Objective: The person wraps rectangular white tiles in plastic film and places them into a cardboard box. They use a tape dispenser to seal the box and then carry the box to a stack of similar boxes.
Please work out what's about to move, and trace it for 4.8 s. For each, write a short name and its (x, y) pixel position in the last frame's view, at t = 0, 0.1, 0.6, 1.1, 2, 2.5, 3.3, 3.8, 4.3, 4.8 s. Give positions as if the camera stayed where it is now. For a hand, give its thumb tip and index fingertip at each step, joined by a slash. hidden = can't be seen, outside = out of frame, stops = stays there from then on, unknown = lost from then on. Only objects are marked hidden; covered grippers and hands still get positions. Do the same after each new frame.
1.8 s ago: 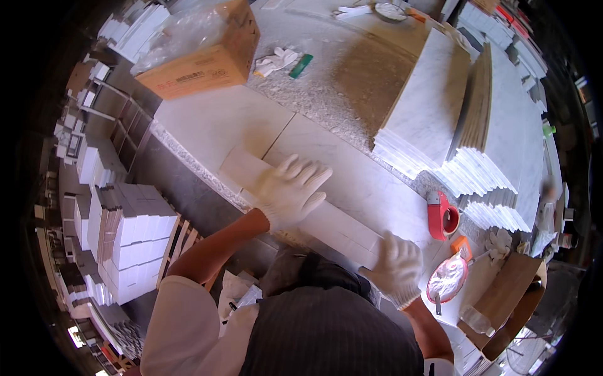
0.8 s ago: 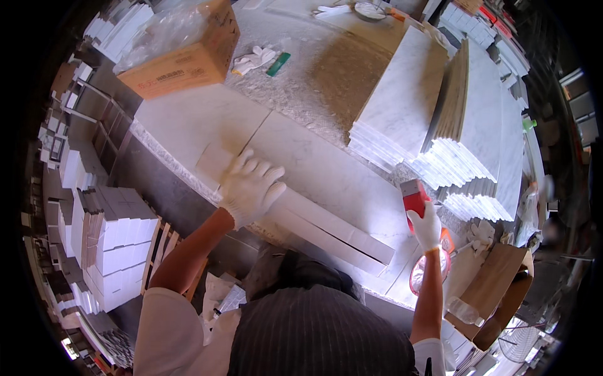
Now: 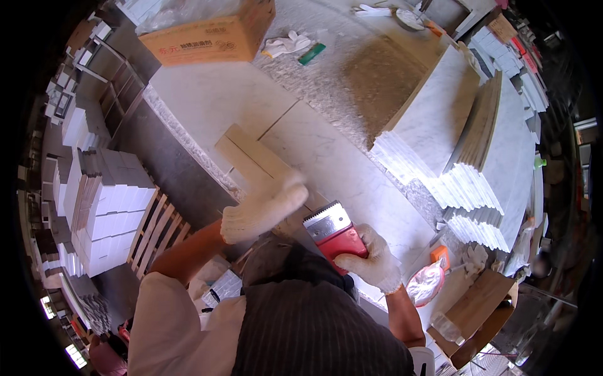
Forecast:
long white cardboard box: (287, 199) (287, 199) (287, 199) (287, 199) (268, 187) (259, 190) (319, 210) (345, 227) (354, 242) (350, 245)
red tape dispenser: (336, 238) (338, 239) (324, 235) (300, 212) (303, 208) (303, 210) (390, 274) (416, 309) (395, 276) (413, 230)
left hand: (305, 195)/(309, 185) (315, 208)/(319, 211) (295, 191)/(303, 202) (220, 123)/(223, 131) (232, 139)/(236, 132) (234, 173)/(260, 127) (303, 227)/(333, 194) (360, 264)/(385, 245) (377, 277)/(371, 276) (388, 283)/(398, 266)
right hand: (336, 262)/(340, 239) (336, 264)/(339, 239) (333, 261)/(333, 235) (307, 232)/(315, 215) (306, 225)/(312, 210) (308, 225)/(314, 210) (394, 291)/(398, 273) (419, 321)/(423, 310) (390, 285)/(395, 281) (401, 239)/(409, 243)

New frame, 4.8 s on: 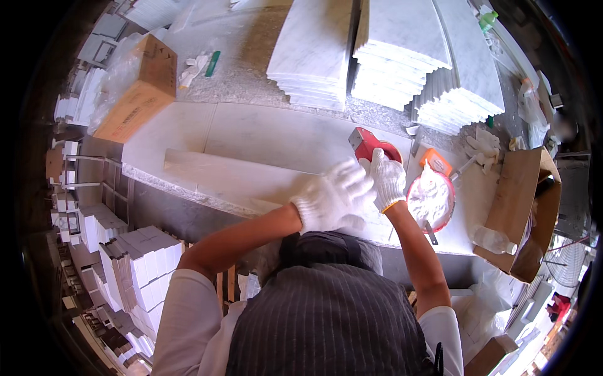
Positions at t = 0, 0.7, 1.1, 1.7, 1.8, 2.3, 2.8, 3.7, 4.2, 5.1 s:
long white cardboard box: (269, 188) (233, 187) (224, 195) (231, 202) (232, 203) (234, 209) (214, 210) (110, 227) (84, 209) (72, 220)
red tape dispenser: (373, 148) (364, 165) (364, 165) (364, 165) (364, 165) (364, 165) (364, 165) hidden hidden hidden
left hand: (360, 214)/(363, 191) (170, 143)/(181, 144) (173, 151)/(192, 151) (181, 181)/(196, 182) (188, 181)/(200, 185) (206, 170)/(214, 176) (186, 207)/(194, 210) (125, 252)/(127, 249) (104, 240)/(107, 237) (86, 240)/(91, 238)
right hand: (364, 163)/(377, 162) (369, 179)/(363, 166) (379, 191)/(362, 186) (363, 226)/(346, 217) (357, 223)/(344, 218) (333, 205)/(330, 204) (303, 164)/(305, 168) (131, 160)/(140, 162) (97, 159)/(103, 160) (77, 181)/(81, 181)

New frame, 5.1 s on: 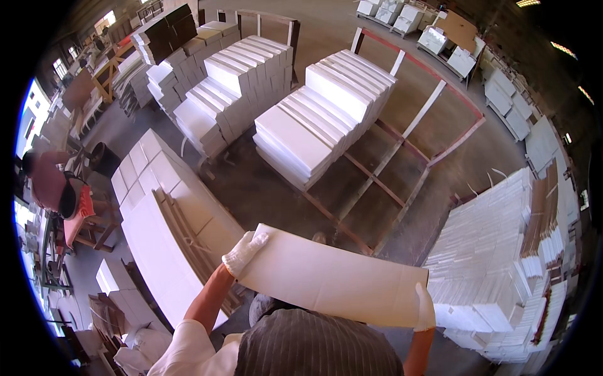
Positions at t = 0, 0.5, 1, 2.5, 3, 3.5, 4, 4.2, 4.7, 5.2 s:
long white cardboard box: (332, 280) (329, 190) (302, 145) (319, 114) (321, 113) (326, 103) (327, 106) (327, 108) (333, 105) (333, 105)
left hand: (268, 236)/(272, 245) (260, 150)/(268, 164) (265, 101)/(266, 113) (296, 82)/(295, 91) (289, 78)/(290, 84) (299, 69)/(300, 76) (303, 69)/(300, 79) (301, 69)/(297, 78) (268, 106)/(267, 107) (262, 115)/(263, 116)
right hand: (421, 285)/(411, 281) (404, 178)/(395, 181) (371, 157)/(367, 162) (364, 121)/(354, 126) (368, 126)/(359, 134) (373, 118)/(371, 122) (372, 120)/(371, 125) (375, 124)/(372, 130) (339, 167)/(334, 170) (298, 179)/(295, 180)

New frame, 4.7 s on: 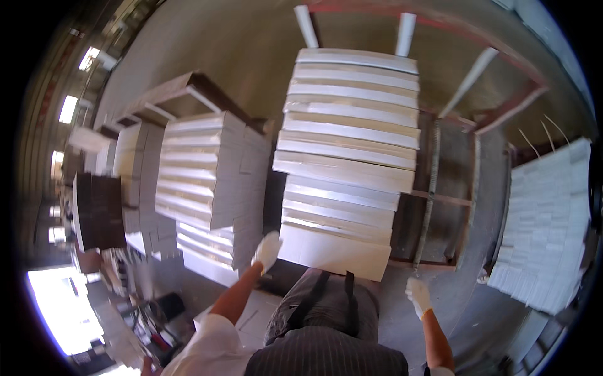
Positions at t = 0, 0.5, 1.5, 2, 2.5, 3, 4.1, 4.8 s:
left hand: (278, 244)/(276, 238) (278, 245)/(279, 243) (451, 337)/(442, 329) (479, 295)/(477, 292) outside outside outside outside
right hand: (413, 281)/(408, 281) (378, 317)/(375, 313) (420, 374)/(418, 368) (412, 368)/(410, 363) outside outside outside outside

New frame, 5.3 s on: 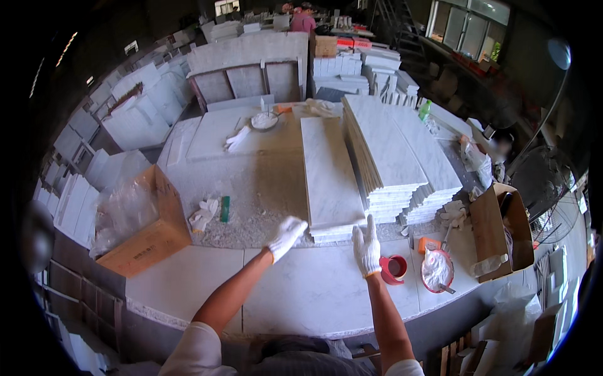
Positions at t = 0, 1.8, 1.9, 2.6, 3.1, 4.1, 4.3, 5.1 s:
white marble tile: (330, 169) (282, 320) (282, 318) (291, 293) (285, 289) (291, 293) stops
clear plastic film sheet: hidden hidden hidden hidden hidden (123, 178) (134, 153) (265, 272)
left hand: (306, 225)/(303, 229) (201, 328)/(216, 324) (190, 326)/(210, 324) (238, 281)/(229, 284) (193, 253)/(190, 250) (130, 182)/(124, 180) (136, 161)/(136, 161) (277, 307)/(281, 299)
right hand: (357, 231)/(371, 216) (326, 303)/(316, 299) (326, 307)/(316, 303) (324, 309)/(313, 308) (301, 298)/(299, 306) (299, 291)/(293, 293) (299, 292)/(294, 295) (301, 298)/(286, 295)

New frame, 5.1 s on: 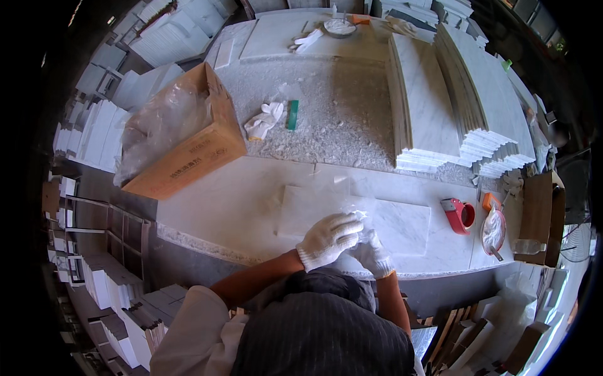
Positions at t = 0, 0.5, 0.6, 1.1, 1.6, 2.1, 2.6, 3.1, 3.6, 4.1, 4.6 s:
clear plastic film sheet: (339, 196) (354, 228) (355, 225) (327, 200) (346, 212) (342, 228) (347, 233) (360, 235) (360, 255) (366, 256) (353, 246)
left hand: (351, 240)/(360, 232) (330, 212)/(319, 191) (337, 219)/(334, 209) (369, 253)/(372, 246) (361, 249)/(355, 238) (359, 173)/(364, 176) (364, 223)/(376, 203) (378, 228)/(387, 216) (387, 236)/(387, 220) (398, 263)/(409, 247) (274, 228)/(260, 216)
right hand: (375, 231)/(354, 225) (381, 240)/(376, 239) (386, 236)/(381, 233) (399, 249)/(382, 240) (371, 238)/(367, 242) (360, 240)/(356, 243) (379, 259)/(371, 259) (388, 259)/(384, 256) (393, 278)/(386, 281) (392, 287)/(398, 275) (409, 246)/(417, 233)

